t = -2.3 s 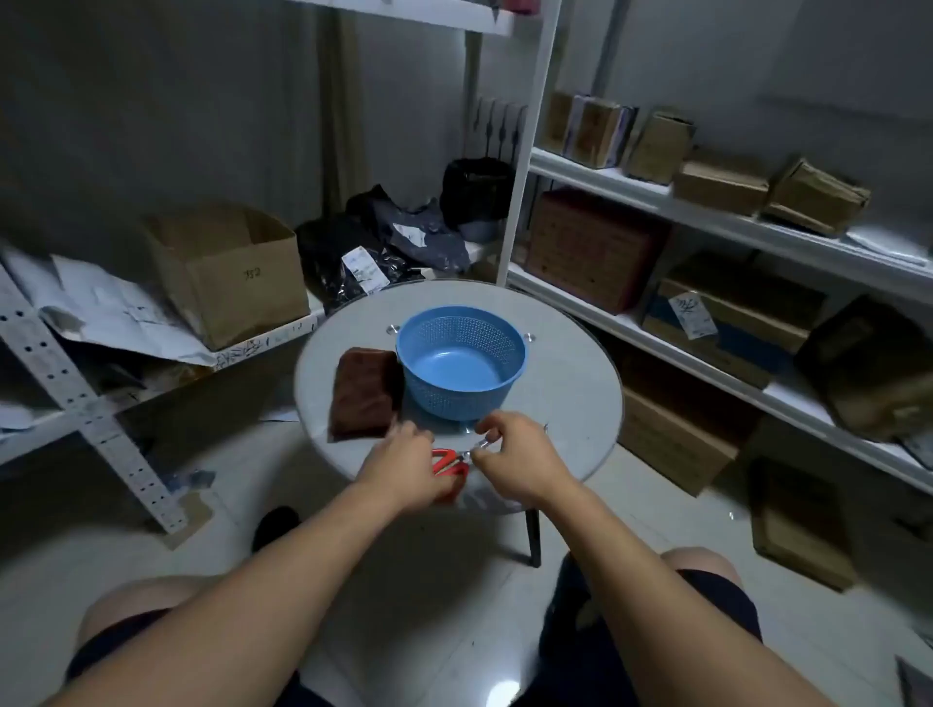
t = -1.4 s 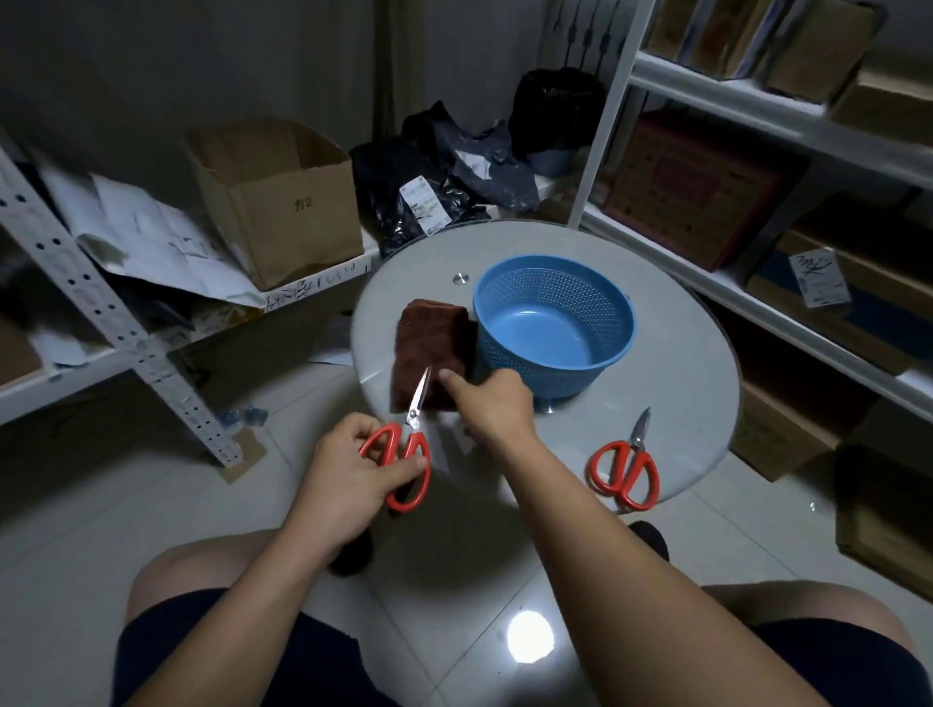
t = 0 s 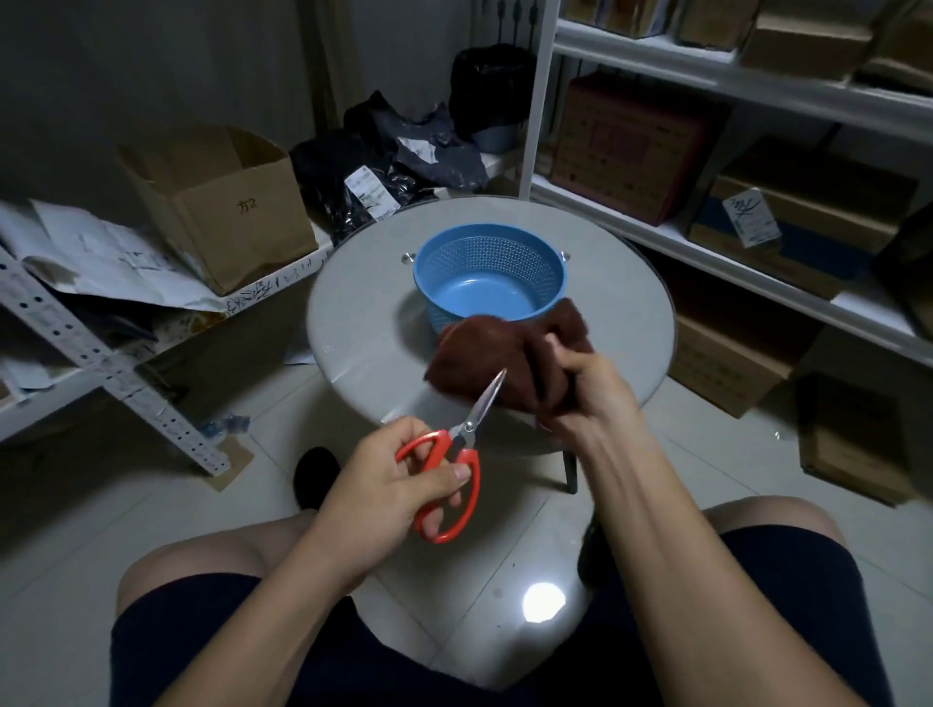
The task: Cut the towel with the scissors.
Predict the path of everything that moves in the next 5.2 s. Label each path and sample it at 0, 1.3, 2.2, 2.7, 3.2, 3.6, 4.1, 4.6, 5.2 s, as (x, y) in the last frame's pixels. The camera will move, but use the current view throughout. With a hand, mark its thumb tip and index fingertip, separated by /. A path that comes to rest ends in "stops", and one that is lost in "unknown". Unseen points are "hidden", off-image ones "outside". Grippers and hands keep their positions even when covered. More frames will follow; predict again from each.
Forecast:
red-handled scissors: (456, 452) (476, 444) (447, 409) (480, 428) (458, 403) (455, 433) (392, 415) (388, 381) (452, 372)
brown towel: (507, 360) (484, 384) (496, 388) (501, 373) (559, 354) (465, 365) (464, 355) (444, 393) (458, 392)
left hand: (463, 464)/(436, 464) (494, 454)/(445, 456) (462, 457)/(461, 436) (488, 366)/(454, 392) (457, 359)/(418, 396) (451, 373)/(419, 403) (385, 367)/(349, 409) (351, 351)/(348, 393) (420, 371)/(429, 386)
right hand: (527, 348)/(525, 334) (496, 390)/(494, 362) (493, 388)/(495, 374) (506, 380)/(506, 359) (563, 344)/(563, 335) (467, 374)/(470, 345) (467, 351)/(475, 335) (461, 391)/(473, 374) (524, 365)/(504, 367)

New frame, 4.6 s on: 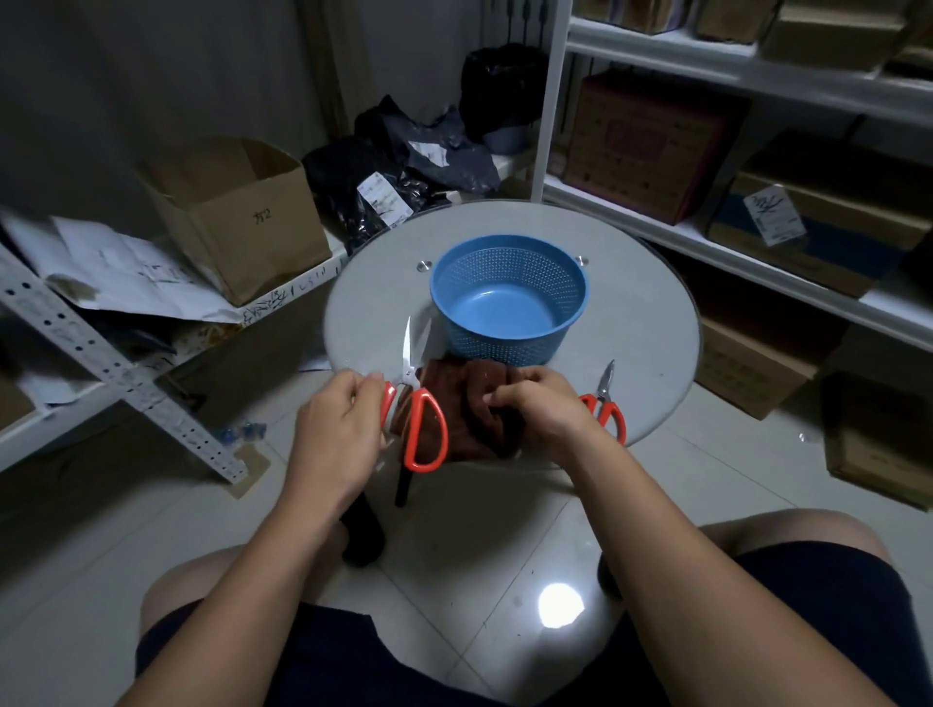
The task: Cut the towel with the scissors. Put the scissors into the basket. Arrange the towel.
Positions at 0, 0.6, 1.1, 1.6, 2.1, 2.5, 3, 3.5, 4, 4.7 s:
red-handled scissors: (411, 398) (474, 389) (521, 324) (510, 313) (512, 290) stops
brown towel: (466, 408) (481, 407) (481, 407) (481, 407) (481, 407) (477, 407) (495, 431) (480, 496) (507, 419) (555, 477)
blue plastic basket: (507, 299) (507, 299) (507, 299) (507, 299) (520, 261) (518, 270) stops
left hand: (373, 370)/(371, 412) (443, 388)/(452, 403) (497, 294)/(505, 323) (476, 317)/(482, 345) (470, 273)/(481, 298) (428, 386)/(434, 381) (474, 426)/(483, 402) (457, 487)/(475, 461) (463, 380)/(460, 344) (556, 449)/(552, 425)
right hand: (483, 406)/(495, 387) (549, 380)/(528, 382) (552, 342)/(534, 338) (528, 284)/(527, 275) (578, 271)/(568, 277) (518, 397)/(519, 404) (545, 440)/(525, 421) (538, 436)/(534, 421) (562, 461)/(545, 436) (578, 420)/(560, 389)

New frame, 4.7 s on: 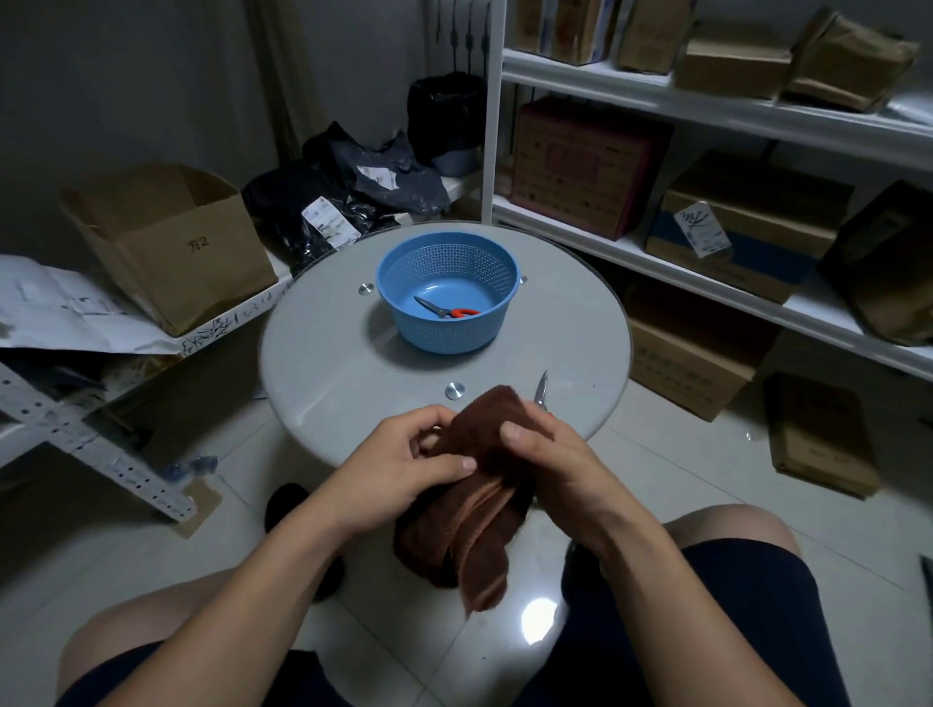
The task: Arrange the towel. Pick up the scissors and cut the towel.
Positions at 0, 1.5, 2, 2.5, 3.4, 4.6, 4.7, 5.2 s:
red-handled scissors: (541, 394) (532, 418) (505, 471) (490, 494) (449, 473) (452, 498) (450, 479) (446, 459)
brown towel: (469, 496) (633, 416) (515, 418) (500, 437) (510, 431) (561, 415) (523, 440) (485, 437)
left hand: (471, 467)/(471, 443) (512, 424)/(499, 412) (501, 456)/(496, 433) (499, 474)/(485, 476) (453, 479)/(457, 488) (483, 516)/(416, 524) (476, 487)/(419, 507) (476, 517)/(476, 494)
right hand: (489, 438)/(480, 407) (640, 409)/(645, 377) (530, 420)/(528, 413) (499, 438)/(491, 433) (519, 430)/(502, 407) (563, 406)/(559, 388) (529, 438)/(525, 415) (494, 438)/(499, 427)

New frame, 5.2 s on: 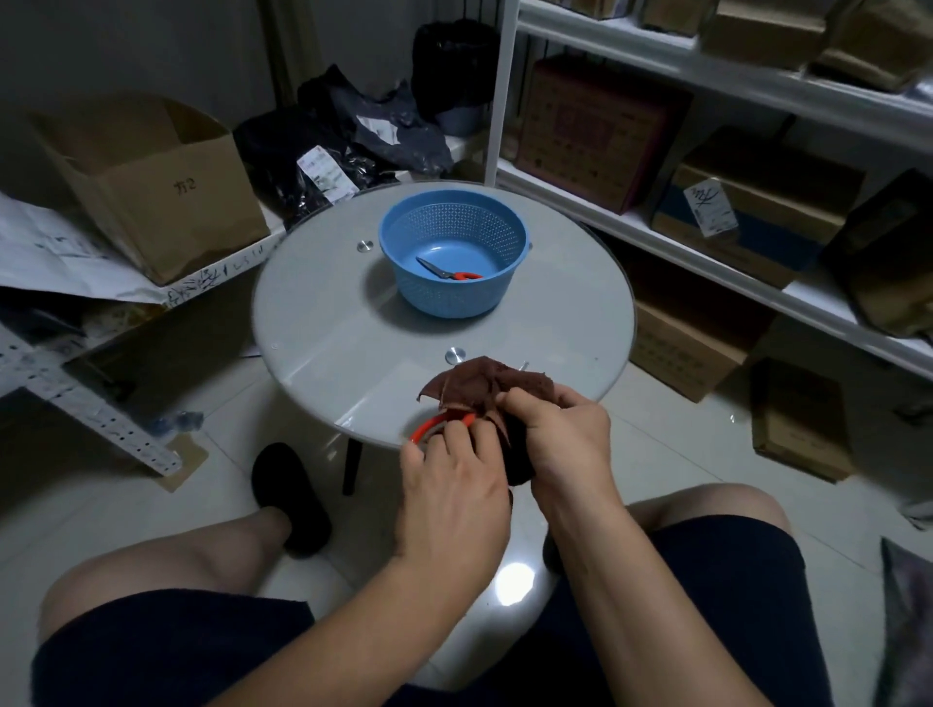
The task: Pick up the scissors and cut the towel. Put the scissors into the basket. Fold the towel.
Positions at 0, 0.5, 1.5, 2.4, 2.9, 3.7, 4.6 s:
red-handled scissors: (449, 423) (429, 402) (387, 378) (469, 236) (467, 265) stops
brown towel: (488, 402) (580, 354) (477, 382) (477, 382) (481, 383) (472, 354) (461, 399)
left hand: (477, 482)/(478, 459) (421, 437)/(427, 426) (358, 351)/(385, 367) (382, 241)/(425, 258) (427, 359)/(462, 334) (434, 309)/(435, 302) (424, 403)/(418, 406)
right hand: (500, 404)/(504, 393) (587, 328)/(602, 321) (520, 355)/(528, 317) (496, 232)/(490, 235) (512, 331)/(472, 305) (529, 293)/(534, 282) (514, 395)/(514, 390)

